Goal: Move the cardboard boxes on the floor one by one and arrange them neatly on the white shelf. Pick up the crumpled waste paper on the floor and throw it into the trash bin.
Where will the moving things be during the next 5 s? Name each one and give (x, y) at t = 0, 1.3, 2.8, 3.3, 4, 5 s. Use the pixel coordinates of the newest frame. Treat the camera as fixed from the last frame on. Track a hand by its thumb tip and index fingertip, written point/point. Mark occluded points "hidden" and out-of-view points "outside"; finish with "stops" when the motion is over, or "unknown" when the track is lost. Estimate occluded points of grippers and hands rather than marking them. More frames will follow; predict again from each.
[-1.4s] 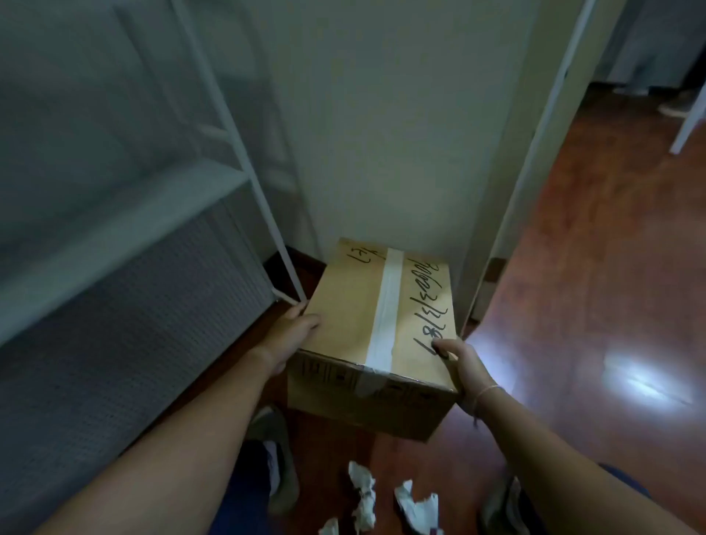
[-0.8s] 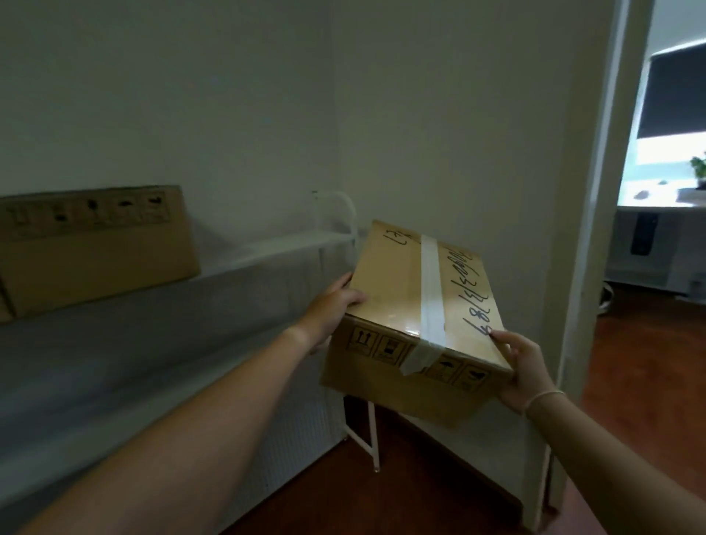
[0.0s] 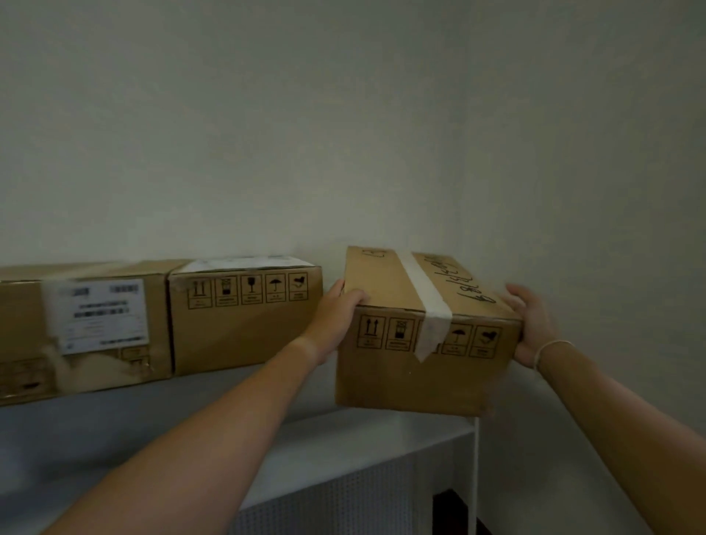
taped cardboard box with handwriting: (425, 329) (374, 298) hidden hidden hidden hidden
left hand: (363, 292)/(371, 291) (351, 284)/(326, 263) outside outside outside outside
right hand: (505, 284)/(475, 302) (376, 289)/(405, 256) outside outside outside outside

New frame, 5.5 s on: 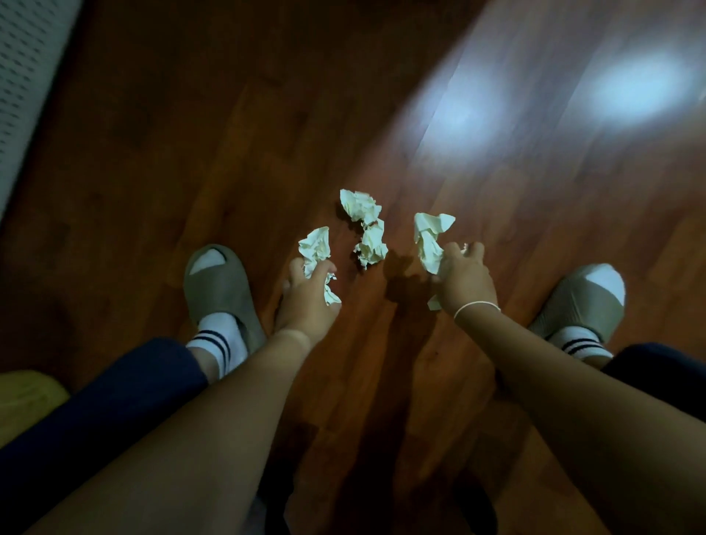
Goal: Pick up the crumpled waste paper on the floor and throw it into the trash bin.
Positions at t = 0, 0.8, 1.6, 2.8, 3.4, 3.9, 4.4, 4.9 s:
long wad of crumpled paper: (318, 263) outside outside hidden hidden hidden hidden outside
bunch of crumpled paper: (434, 248) outside outside stops
small crumpled paper ball: (360, 206) (360, 206) (360, 206) (360, 206) (364, 204) (319, 197) outside outside
small crumpled paper ball: (372, 244) (372, 244) (372, 244) (372, 244) (373, 235) (371, 242) (11, 311) outside
left hand: (335, 299)/(334, 267) outside outside (275, 262)/(275, 228) (341, 230)/(363, 216) (307, 233)/(326, 211) outside outside

